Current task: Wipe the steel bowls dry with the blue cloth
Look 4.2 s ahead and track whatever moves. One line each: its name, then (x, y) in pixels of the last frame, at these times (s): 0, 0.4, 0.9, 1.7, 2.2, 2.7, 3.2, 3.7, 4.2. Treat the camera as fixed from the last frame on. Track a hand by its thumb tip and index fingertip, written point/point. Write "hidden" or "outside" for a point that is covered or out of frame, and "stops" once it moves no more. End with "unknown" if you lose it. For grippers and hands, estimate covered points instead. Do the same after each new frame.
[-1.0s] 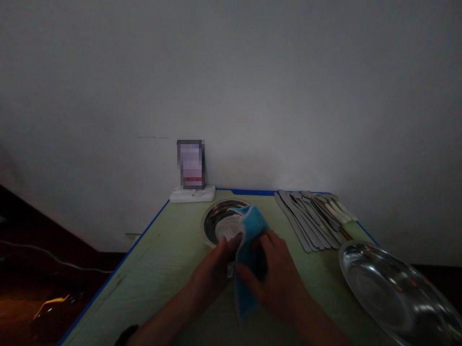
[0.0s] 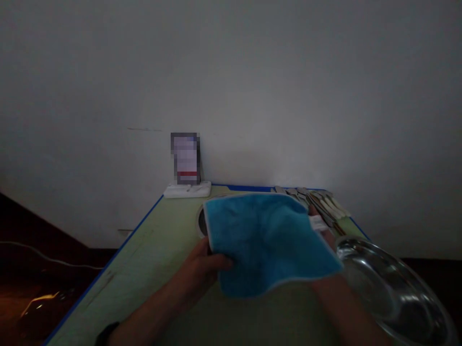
small steel bowl: (204, 221) (204, 221) (204, 221) (204, 221) (225, 222) (235, 225) (236, 233) (239, 237) (246, 236)
blue cloth: (266, 243) (237, 242) (232, 236) (252, 241) (254, 228) (263, 229) (263, 236) (264, 236) (271, 234)
left hand: (234, 263)/(239, 235) (227, 236)/(242, 234) (209, 218)/(238, 220) (215, 223)/(219, 212) (210, 221)/(209, 206) (226, 244)/(216, 210) (220, 229)/(213, 206) (226, 235)/(212, 205) (228, 250)/(224, 209)

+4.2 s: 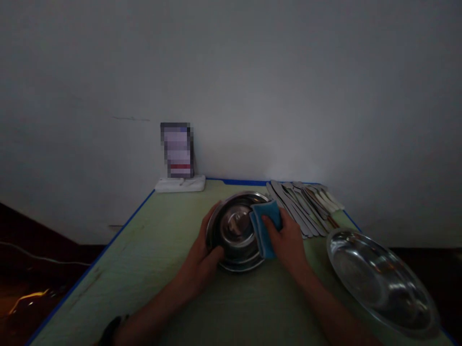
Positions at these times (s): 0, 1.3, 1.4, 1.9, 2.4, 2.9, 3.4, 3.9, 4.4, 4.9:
small steel bowl: (240, 231) (234, 220) (241, 230) (238, 231) (235, 226) (234, 208) (239, 194) (236, 199) stops
blue cloth: (266, 228) (259, 232) (265, 227) (257, 233) (258, 230) (251, 206) (252, 202) stops
left hand: (222, 245)/(217, 203) (230, 244)/(226, 215) (231, 251)/(224, 212) (239, 260)/(217, 209) (219, 225)/(211, 201) (223, 216)/(220, 191) (242, 221)/(219, 184) (237, 217)/(226, 185) (232, 209)/(216, 181) (230, 215)/(226, 189)
right hand: (265, 216)/(265, 217) (261, 220)/(263, 220) (266, 217)/(270, 214) (259, 221)/(263, 222) (260, 219)/(261, 221) (253, 196)/(257, 197) (255, 194)/(256, 194) (259, 192)/(260, 192) stops

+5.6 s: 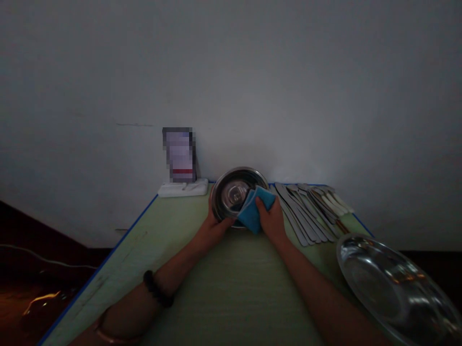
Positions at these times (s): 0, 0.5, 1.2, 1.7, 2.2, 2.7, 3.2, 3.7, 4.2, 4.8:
small steel bowl: (240, 198) (249, 193) (243, 195) (239, 199) (246, 192) (243, 193) (241, 193) (244, 198) (241, 193) (240, 195)
left hand: (237, 218)/(216, 184) (235, 216)/(216, 185) (237, 217)/(219, 186) (235, 216)/(214, 183) (231, 210)/(220, 185) (236, 212)/(233, 234) (238, 217)/(233, 239) (233, 219)/(226, 239) (239, 219)/(232, 234) (237, 217)/(240, 211)
right hand: (258, 197)/(264, 199) (265, 195)/(266, 197) (258, 198)/(259, 199) (256, 198)/(259, 199) (257, 198)/(260, 194) (256, 200)/(260, 196) (248, 204)/(253, 199) (253, 201)/(260, 195) (247, 206)/(253, 203) (247, 206)/(251, 208)

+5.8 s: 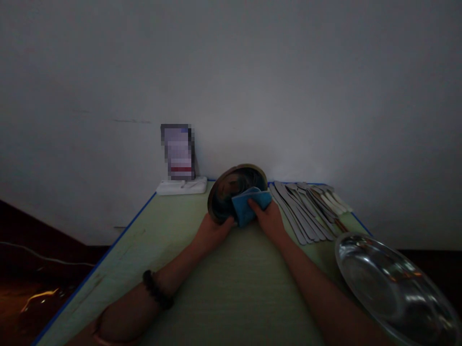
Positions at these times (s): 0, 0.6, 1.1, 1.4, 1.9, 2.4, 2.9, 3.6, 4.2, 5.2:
left hand: (234, 215)/(235, 204) (233, 214)/(234, 200) (234, 215)/(228, 195) (236, 215)/(223, 193) (232, 213)/(225, 197) (233, 214)/(223, 194) (237, 212)/(226, 192) (234, 216)/(233, 229) (236, 217)/(234, 229) (241, 218)/(239, 205)
right hand: (251, 200)/(254, 204) (251, 199)/(254, 203) (251, 200)/(252, 203) (251, 199)/(254, 202) (250, 200)/(254, 202) (249, 202)/(255, 201) (255, 197)/(259, 200) (254, 201)/(257, 193) (249, 203)/(259, 196) (254, 199)/(255, 199)

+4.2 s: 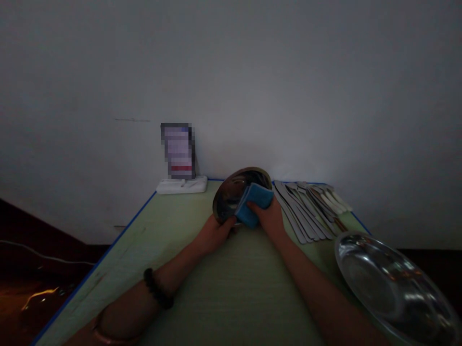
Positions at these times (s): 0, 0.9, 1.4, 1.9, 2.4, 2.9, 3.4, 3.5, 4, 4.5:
small steel bowl: (242, 196) (246, 196) (244, 199) (243, 194) (239, 194) (239, 198) (237, 201) (236, 204) (236, 199) (236, 204)
left hand: (236, 216)/(234, 227) (241, 217)/(239, 203) (237, 216)/(238, 206) (229, 213)/(225, 192) (232, 211)/(214, 184) (233, 215)/(215, 181) (228, 216)/(220, 181) (228, 215)/(220, 182) (226, 211)/(217, 181) (234, 219)/(218, 182)
right hand: (250, 201)/(259, 195) (254, 198)/(255, 198) (252, 198)/(255, 196) (255, 195)/(253, 199) (246, 205)/(249, 207) (253, 196)/(253, 192) stops

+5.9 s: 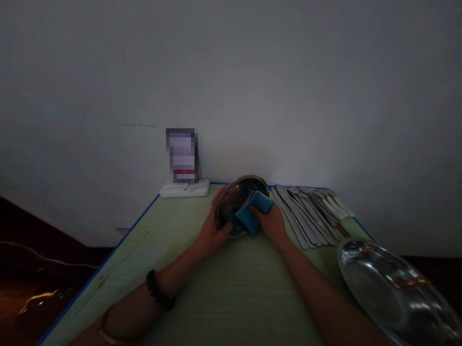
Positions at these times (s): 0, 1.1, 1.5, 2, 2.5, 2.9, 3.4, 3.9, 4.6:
small steel bowl: (242, 205) (245, 212) (238, 201) (241, 208) (239, 208) (242, 206) (236, 215) (241, 204) (241, 206)
left hand: (235, 223)/(228, 188) (243, 231)/(228, 190) (226, 206)/(213, 190) (231, 222)/(228, 187) (227, 216)/(227, 192) (238, 224)/(226, 190) (229, 228)/(228, 195) (235, 221)/(227, 193) (236, 223)/(223, 189)
right hand: (252, 206)/(257, 204) (258, 206)/(265, 197) (252, 205)/(253, 205) (255, 204)/(254, 206) (257, 200)/(258, 213) (257, 201)/(257, 211) (254, 202)/(255, 208) (255, 202)/(257, 207) (258, 201)/(259, 205)

